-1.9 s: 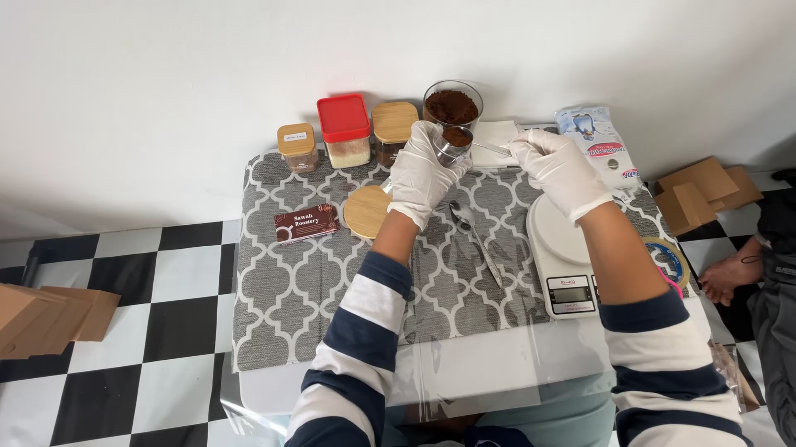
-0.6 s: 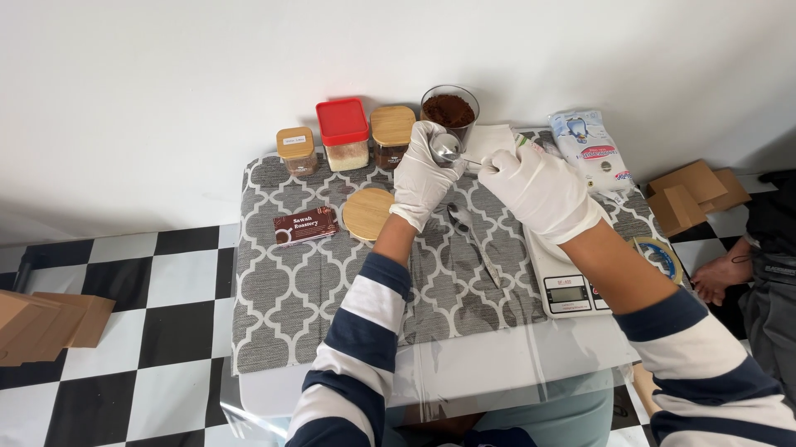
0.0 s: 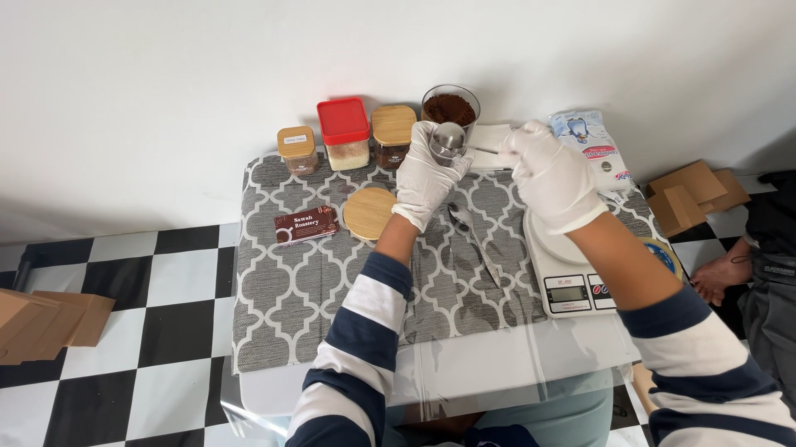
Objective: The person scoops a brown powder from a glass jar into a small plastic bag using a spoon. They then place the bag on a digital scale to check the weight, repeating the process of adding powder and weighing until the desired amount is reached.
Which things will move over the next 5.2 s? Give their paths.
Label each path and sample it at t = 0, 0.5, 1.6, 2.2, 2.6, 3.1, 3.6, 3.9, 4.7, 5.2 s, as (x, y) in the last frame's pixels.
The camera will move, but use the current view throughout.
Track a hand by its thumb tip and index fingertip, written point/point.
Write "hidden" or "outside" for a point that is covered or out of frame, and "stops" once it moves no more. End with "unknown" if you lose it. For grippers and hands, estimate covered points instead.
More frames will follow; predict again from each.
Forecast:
metal measuring spoon: (468, 147) (474, 102) (463, 113) (461, 111) (461, 115) (465, 113) (467, 110) (467, 109) (472, 102) (473, 136)
small clear plastic bag: (444, 154) (423, 143) (424, 140) (426, 139) (426, 139) (427, 140) (426, 141) (432, 143) (435, 148) (446, 149)
left hand: (472, 156)/(443, 135) (450, 142)/(428, 132) (454, 146)/(418, 128) (454, 145)/(421, 129) (455, 146)/(421, 129) (454, 148)/(421, 130) (450, 145)/(428, 133) (461, 154)/(433, 135) (460, 161)/(437, 140) (463, 165)/(436, 141)
right hand: (516, 138)/(515, 135) (499, 103)/(495, 105) (483, 114)/(486, 110) (483, 110)/(488, 116) (477, 120)/(487, 123) (482, 119)/(492, 123) (482, 118)/(492, 127) (481, 117)/(490, 124) (485, 115)/(497, 120) (500, 148)/(509, 146)

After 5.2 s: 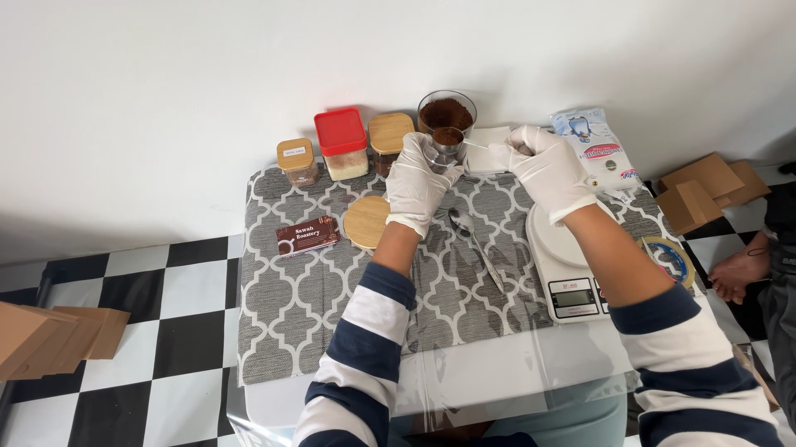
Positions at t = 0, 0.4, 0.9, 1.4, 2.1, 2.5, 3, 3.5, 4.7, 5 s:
metal measuring spoon: (468, 143) (469, 150) (464, 158) (451, 168) (462, 163) (460, 166) (468, 143) (456, 108) (459, 111) (459, 113)
right hand: (496, 154)/(505, 152) (500, 163)/(507, 163) (490, 154)/(492, 158) (471, 186)/(474, 190) (492, 170)/(493, 171) (479, 166)/(482, 166) (499, 142)/(501, 150) (482, 115)/(480, 123) (477, 115)/(486, 113) (476, 118)/(485, 121)

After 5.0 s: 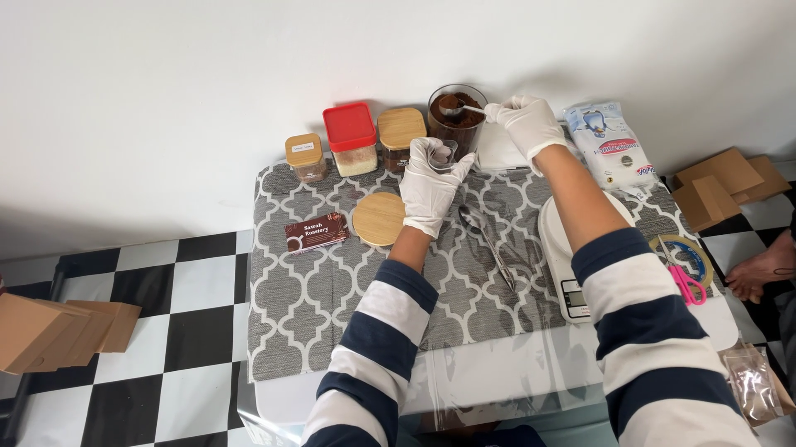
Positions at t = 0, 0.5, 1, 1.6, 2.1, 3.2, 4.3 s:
metal measuring spoon: (469, 108) (470, 113) (474, 110) (475, 111) (480, 104) (473, 152) (461, 163)
right hand: (487, 113)/(496, 116) (485, 118)/(496, 123) (489, 118)/(499, 123) (486, 121)/(499, 128) (506, 111)/(512, 118) (502, 161)/(505, 157) (478, 174)/(490, 168)

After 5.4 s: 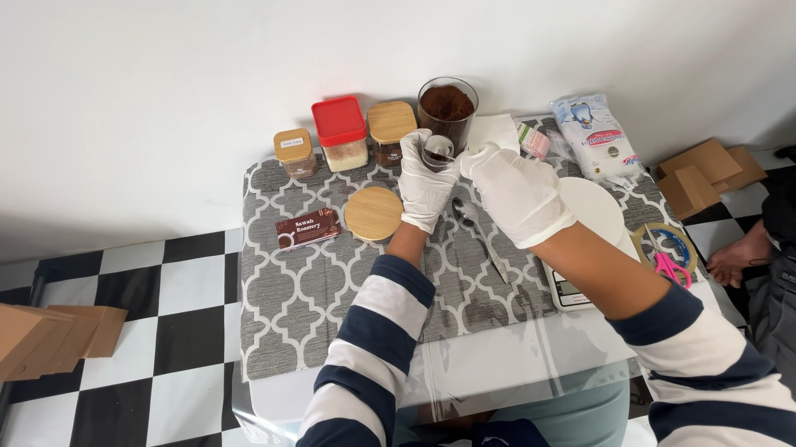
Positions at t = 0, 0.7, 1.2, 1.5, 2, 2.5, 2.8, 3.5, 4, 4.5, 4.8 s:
metal measuring spoon: (449, 156) (449, 151) (459, 143) (477, 123) (483, 108) (484, 101) (464, 96) (446, 105) (461, 99) stops
right hand: (463, 166)/(479, 169) (470, 160)/(488, 168) (488, 152)/(498, 161) (511, 131)/(516, 136) (514, 121)/(520, 126) (512, 109)/(518, 117) (479, 102)/(493, 110) (464, 98)/(465, 102) (476, 100)/(486, 103) (478, 112)/(488, 117) (475, 109)/(485, 119)

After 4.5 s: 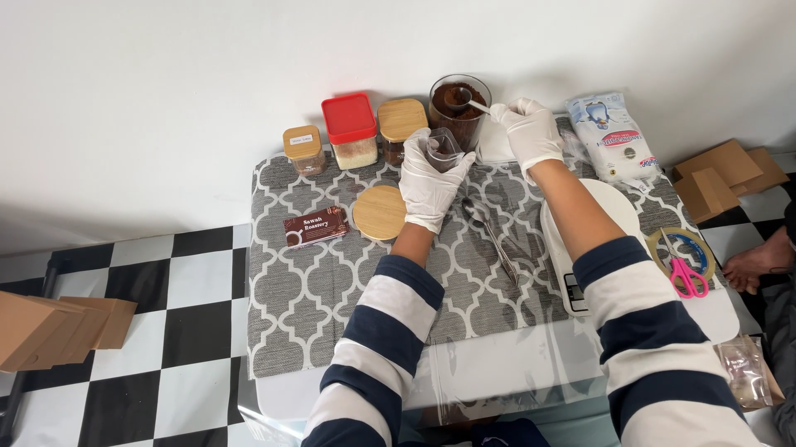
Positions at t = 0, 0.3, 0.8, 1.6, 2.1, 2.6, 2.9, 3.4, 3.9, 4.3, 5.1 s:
metal measuring spoon: (475, 106) (475, 105) (477, 105) (479, 131) (473, 136) (458, 152) (456, 152) (461, 142) (467, 101) (468, 115) (477, 130)
small clear plastic bag: (444, 149) (444, 149) (445, 150) (447, 151) (445, 152) (444, 156) (444, 156) (443, 153) (444, 148) (459, 140) (458, 312)
left hand: (473, 159)/(426, 134) (474, 159)/(426, 134) (476, 162)/(426, 132) (469, 158)/(434, 133) (468, 157)/(438, 144) (466, 159)/(436, 146) (465, 154)/(435, 141) (467, 157)/(432, 139) (470, 156)/(432, 138) (490, 148)/(447, 129) (437, 314)/(442, 301)
right hand: (490, 112)/(500, 117) (488, 109)/(498, 119) (490, 111)/(501, 121) (512, 136)/(516, 141) (499, 136)/(507, 143) (485, 150)/(495, 146) (480, 159)/(484, 147) (494, 146)/(498, 144) (485, 96)/(491, 94) (508, 110)/(513, 94) (488, 300)/(483, 295)

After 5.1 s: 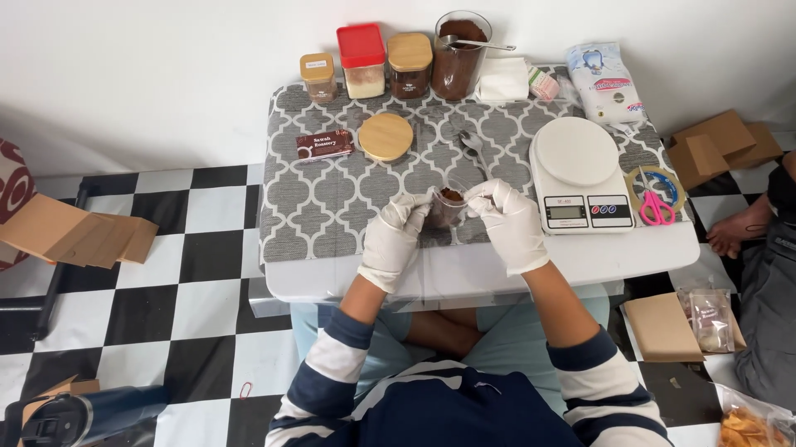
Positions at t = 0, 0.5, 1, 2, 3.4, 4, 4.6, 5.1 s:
metal measuring spoon: (470, 43) (470, 43) (470, 43) (470, 43) (470, 43) (470, 43) (466, 38) (454, 28)
small clear plastic bag: (444, 209) (444, 205) (443, 207) (442, 205) (446, 168) (440, 91) (451, 95) (451, 100)
left hand: (425, 207)/(430, 196) (428, 202)/(431, 194) (423, 197)/(424, 190) (418, 198)/(421, 192) (473, 201)/(420, 139) (472, 98)/(446, 82) (476, 101)/(441, 69) (471, 104)/(442, 70)
right hand: (471, 201)/(468, 196) (465, 195)/(465, 193) (472, 184)/(471, 184) (467, 202)/(468, 201) (469, 175)/(470, 178) (464, 123)/(465, 114) (486, 20)/(479, 27) outside/(455, 31)

